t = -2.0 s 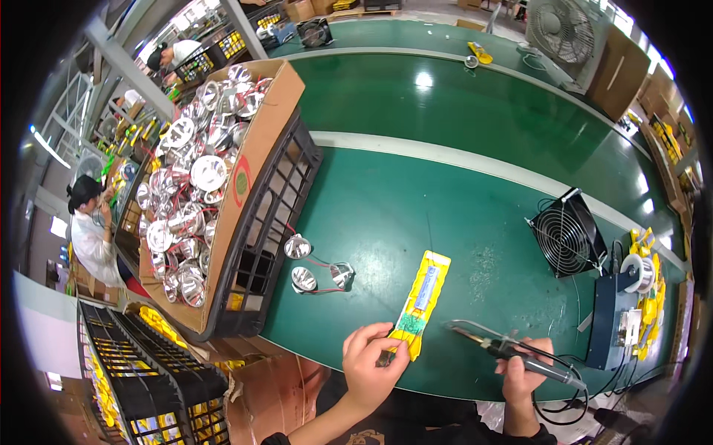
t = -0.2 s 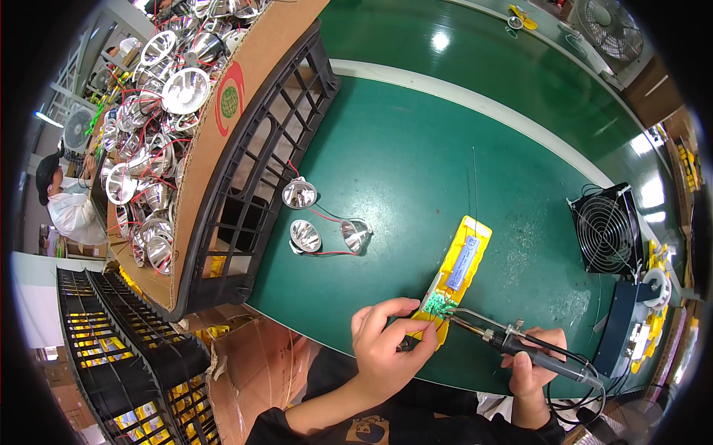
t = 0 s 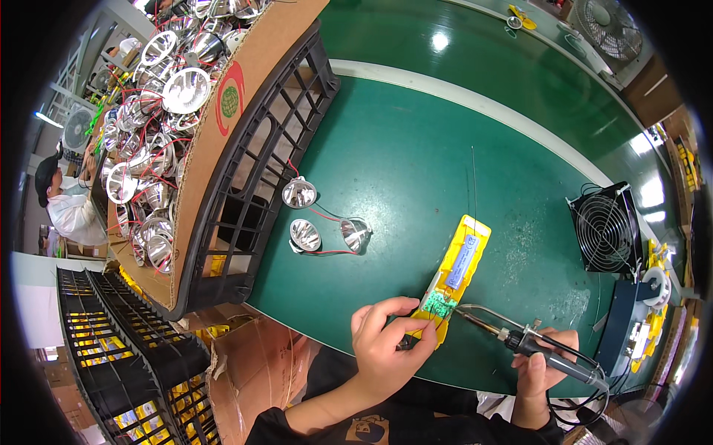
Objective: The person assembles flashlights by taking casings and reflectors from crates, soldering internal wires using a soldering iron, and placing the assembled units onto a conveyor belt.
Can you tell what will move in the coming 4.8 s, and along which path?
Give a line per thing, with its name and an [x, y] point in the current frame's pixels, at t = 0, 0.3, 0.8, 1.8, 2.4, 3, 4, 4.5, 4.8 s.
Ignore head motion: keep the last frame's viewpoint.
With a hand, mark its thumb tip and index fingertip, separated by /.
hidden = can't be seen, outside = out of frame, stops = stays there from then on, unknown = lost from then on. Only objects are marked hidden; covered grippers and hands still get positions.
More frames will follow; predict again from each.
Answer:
soldering iron: [535, 348] [544, 349] [566, 352] hidden hidden [533, 289] [579, 352] [578, 366] [557, 368]
yellow flashlight casing: [455, 277] [454, 280] [465, 212] [421, 20] stops
yellow flashlight casing: hidden hidden hidden hidden [96, 357] hidden [467, 293] stops
silver reflector with wires: [405, 342] [405, 344] [409, 231] [393, 29] stops
silver reflector with wires: [299, 192] [299, 192] [299, 192] [299, 192] [299, 192] [299, 192] [301, 196] [340, 330] [401, 364]
left hand: [424, 327]/[422, 324] [423, 326]/[419, 326] [446, 248]/[427, 220] [149, 410]/[134, 378] [107, 352]/[107, 356] [41, 314]/[35, 312] [295, 190]/[282, 184] [344, 309]/[349, 305] [432, 349]/[429, 343]
right hand: [531, 354]/[543, 337] [547, 353]/[554, 337] [568, 351]/[568, 340] [564, 311]/[564, 305] [569, 319]/[569, 314] [564, 316]/[563, 309] [583, 366]/[584, 362] [587, 372]/[586, 356] [561, 370]/[562, 357]

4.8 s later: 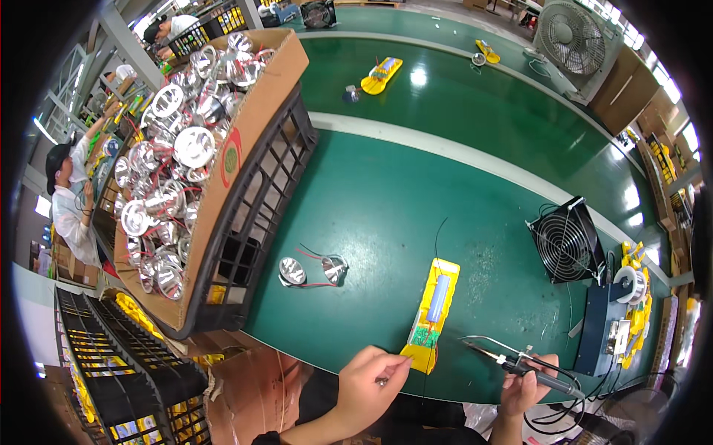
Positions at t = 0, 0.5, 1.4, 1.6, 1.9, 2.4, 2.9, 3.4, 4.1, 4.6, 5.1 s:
soldering iron: [528, 372] [502, 373] [492, 373] [494, 373] [495, 376] [501, 376] [497, 358] [493, 349] [516, 379] [507, 369] [504, 372]
left hand: [407, 364]/[403, 359] [413, 351]/[406, 354] [417, 347]/[407, 354] [417, 347]/[407, 353] [417, 347]/[407, 353] [417, 347]/[408, 352] [420, 355]/[411, 354] [415, 359]/[409, 356] [410, 370]/[407, 367] [416, 361]/[411, 360] [416, 360]/[412, 359]
right hand: [532, 373]/[534, 362] [500, 375]/[507, 364] [488, 377]/[502, 364] [490, 377]/[503, 365] [493, 379]/[505, 366] [502, 380]/[509, 365] [513, 369]/[514, 367] [516, 369]/[516, 361] [517, 381]/[523, 367] [501, 371]/[510, 358] [498, 373]/[508, 359]

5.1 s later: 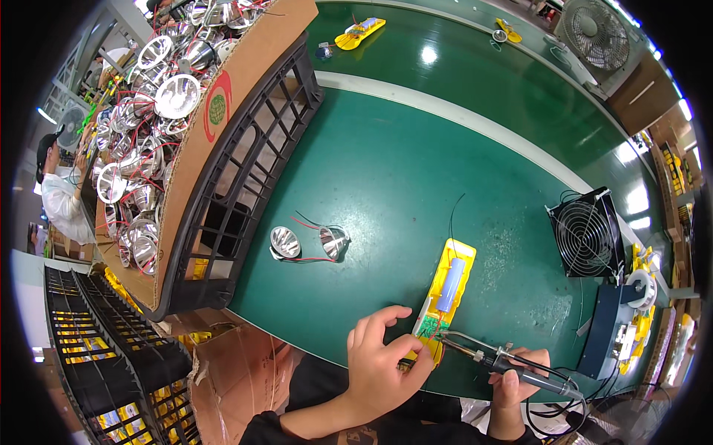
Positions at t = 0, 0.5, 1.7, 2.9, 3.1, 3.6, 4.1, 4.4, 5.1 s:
soldering iron: [515, 370] [515, 371] [525, 330] hidden hidden hidden hidden hidden [521, 302]
yellow flashlight casing: [446, 299] [446, 299] [450, 302] [410, 27] stops
yellow flashlight casing: hidden hidden hidden hidden hidden hidden [78, 372] [60, 374] [384, 287]
left hand: [422, 351]/[417, 350] [421, 350]/[417, 350] [438, 328]/[413, 309] [333, 411]/[309, 334] [58, 370]/[59, 361] [91, 368]/[90, 375] [92, 371]/[82, 377] [65, 365]/[61, 374] [392, 324]/[354, 285]
right hand: [509, 372]/[519, 356] [509, 372]/[519, 357] [550, 355]/[550, 350] [527, 328]/[528, 319] [524, 327]/[524, 318] [534, 325]/[534, 319] [547, 331]/[546, 327] [545, 332]/[543, 329] [546, 338]/[547, 331]

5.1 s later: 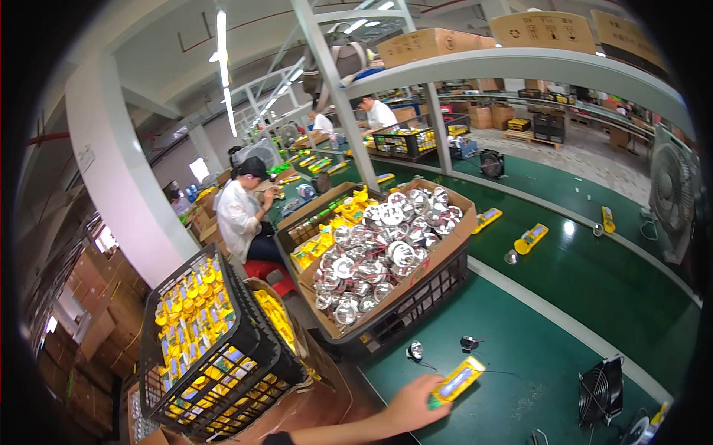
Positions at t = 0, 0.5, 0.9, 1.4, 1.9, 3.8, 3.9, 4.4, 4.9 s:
soldering iron: [537, 438] outside [545, 444] [548, 440] outside outside outside outside outside
yellow flashlight casing: [456, 383] [489, 402] stops
silver reflector with wires: [416, 350] [416, 350] [426, 352] [425, 384] [423, 418] hidden [443, 417] stops
left hand: [450, 402]/[443, 377] [448, 383]/[450, 371] [427, 367]/[426, 362] [431, 378]/[429, 374] [443, 417]/[438, 416] unknown

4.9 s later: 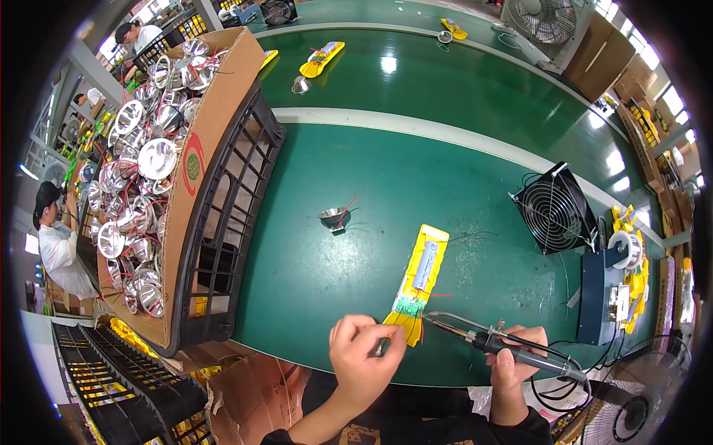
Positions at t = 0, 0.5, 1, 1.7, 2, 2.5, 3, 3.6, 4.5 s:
soldering iron: [510, 349] [495, 340] [494, 341] [504, 343] [512, 353] [522, 369] [535, 370] hidden hidden
yellow flashlight casing: [419, 283] [419, 283] [419, 283] [419, 283] [419, 283] [419, 283] [427, 259] [400, 64] [382, 56]
silver reflector with wires: [380, 347] [385, 345] [387, 345] [385, 345] hidden hidden hidden [379, 96] [365, 79]
left hand: [393, 330]/[388, 329] [398, 329]/[394, 331] [399, 331]/[395, 332] [398, 330]/[395, 330] [396, 330]/[394, 326] [390, 329]/[388, 328] [426, 294]/[400, 278] [405, 75]/[392, 67] [80, 409]/[90, 414]
right hand: [500, 346]/[510, 336] [486, 340]/[498, 329] [485, 341]/[496, 330] [497, 346]/[508, 331] [512, 356]/[520, 341] [525, 371]/[528, 359] [541, 373]/[539, 361] [541, 349]/[535, 345] [520, 300]/[520, 295]

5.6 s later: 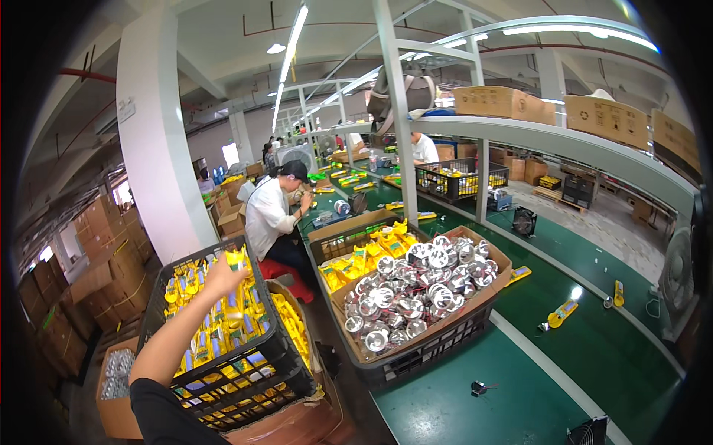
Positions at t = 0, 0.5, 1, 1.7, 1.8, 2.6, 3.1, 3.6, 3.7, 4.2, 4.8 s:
yellow flashlight casing: [235, 270] [456, 383] outside outside stops
silver reflector with wires: [478, 388] [478, 388] [478, 388] [488, 398] [483, 403] outside stops
left hand: [248, 272]/[227, 258] [472, 390]/[474, 350] outside [489, 405]/[491, 402] [482, 408]/[483, 405] outside stops

